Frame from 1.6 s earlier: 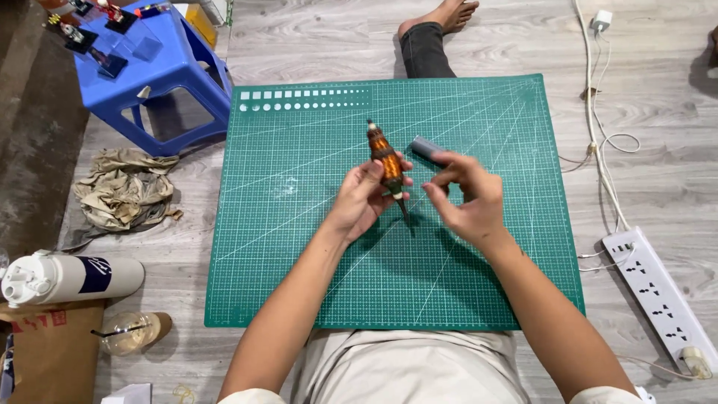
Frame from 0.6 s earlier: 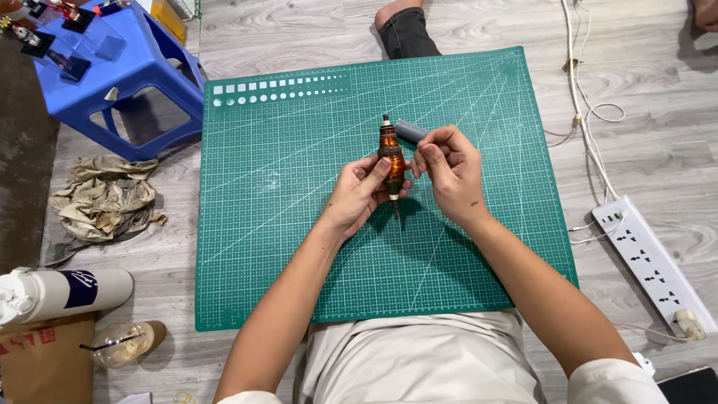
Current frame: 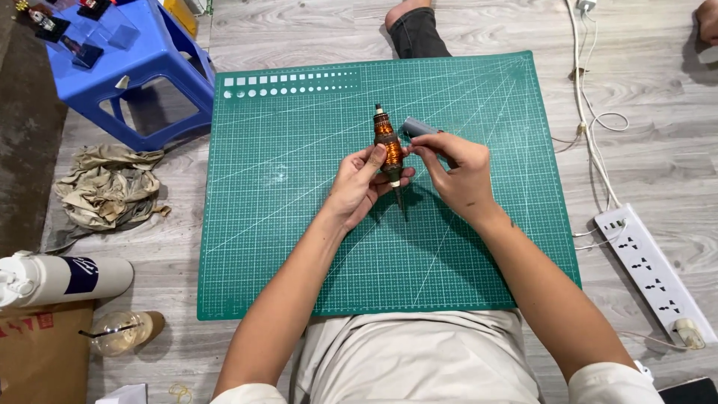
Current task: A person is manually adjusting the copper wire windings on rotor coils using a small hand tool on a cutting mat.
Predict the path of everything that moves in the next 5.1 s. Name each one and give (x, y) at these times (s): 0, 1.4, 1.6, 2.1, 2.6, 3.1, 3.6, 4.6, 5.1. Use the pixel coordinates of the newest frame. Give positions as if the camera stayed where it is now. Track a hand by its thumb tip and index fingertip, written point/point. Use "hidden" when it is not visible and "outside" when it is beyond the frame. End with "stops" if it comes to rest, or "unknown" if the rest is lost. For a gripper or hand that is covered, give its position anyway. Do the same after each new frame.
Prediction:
left hand: (382, 145)/(396, 144) (389, 149)/(403, 143) (389, 149)/(402, 142) (389, 151)/(403, 143) (390, 151)/(403, 145) (396, 151)/(405, 143) (394, 153)/(403, 143) (391, 150)/(401, 144) (397, 152)/(403, 144)
right hand: (418, 142)/(412, 140) (418, 146)/(416, 145) (417, 147)/(417, 146) (416, 148)/(417, 149) (416, 151)/(417, 149) (416, 150)/(415, 151) (419, 149)/(417, 150) (418, 146)/(422, 147) (414, 152)/(417, 154)

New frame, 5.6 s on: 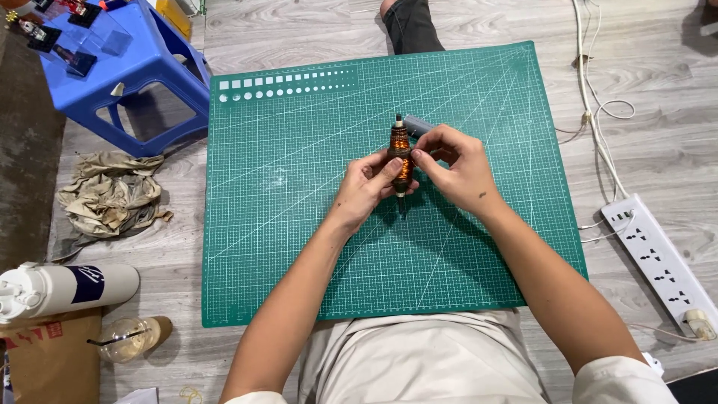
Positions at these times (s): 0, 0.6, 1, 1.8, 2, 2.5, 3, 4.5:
copper-wound motor rotor: (399, 158) (404, 164) (398, 157) (373, 153) (374, 154) (381, 154) (373, 152) (388, 148)
left hand: (399, 160)/(407, 152) (405, 161)/(413, 161) (396, 155)/(408, 153) (377, 150)/(387, 141) (379, 151)/(389, 145) (387, 156)/(398, 149) (375, 152)/(384, 140) (395, 167)/(388, 132)
right hand: (416, 152)/(417, 149) (453, 127)/(447, 128) (422, 153)/(415, 150) (401, 165)/(402, 151) (395, 168)/(393, 163) (399, 170)/(386, 169) (393, 184)/(387, 181) (398, 183)/(397, 134)

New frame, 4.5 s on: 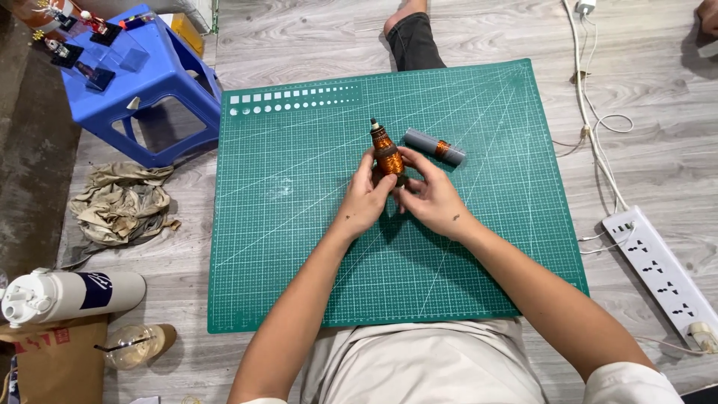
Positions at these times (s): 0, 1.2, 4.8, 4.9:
copper-wound motor rotor: (388, 157) (404, 160) (427, 115) (427, 115)
left hand: (395, 176)/(389, 142) (398, 178)/(396, 181) unknown
right hand: (398, 191)/(397, 144) (405, 172)/(405, 149) (552, 327)/(527, 326) (536, 329)/(511, 330)

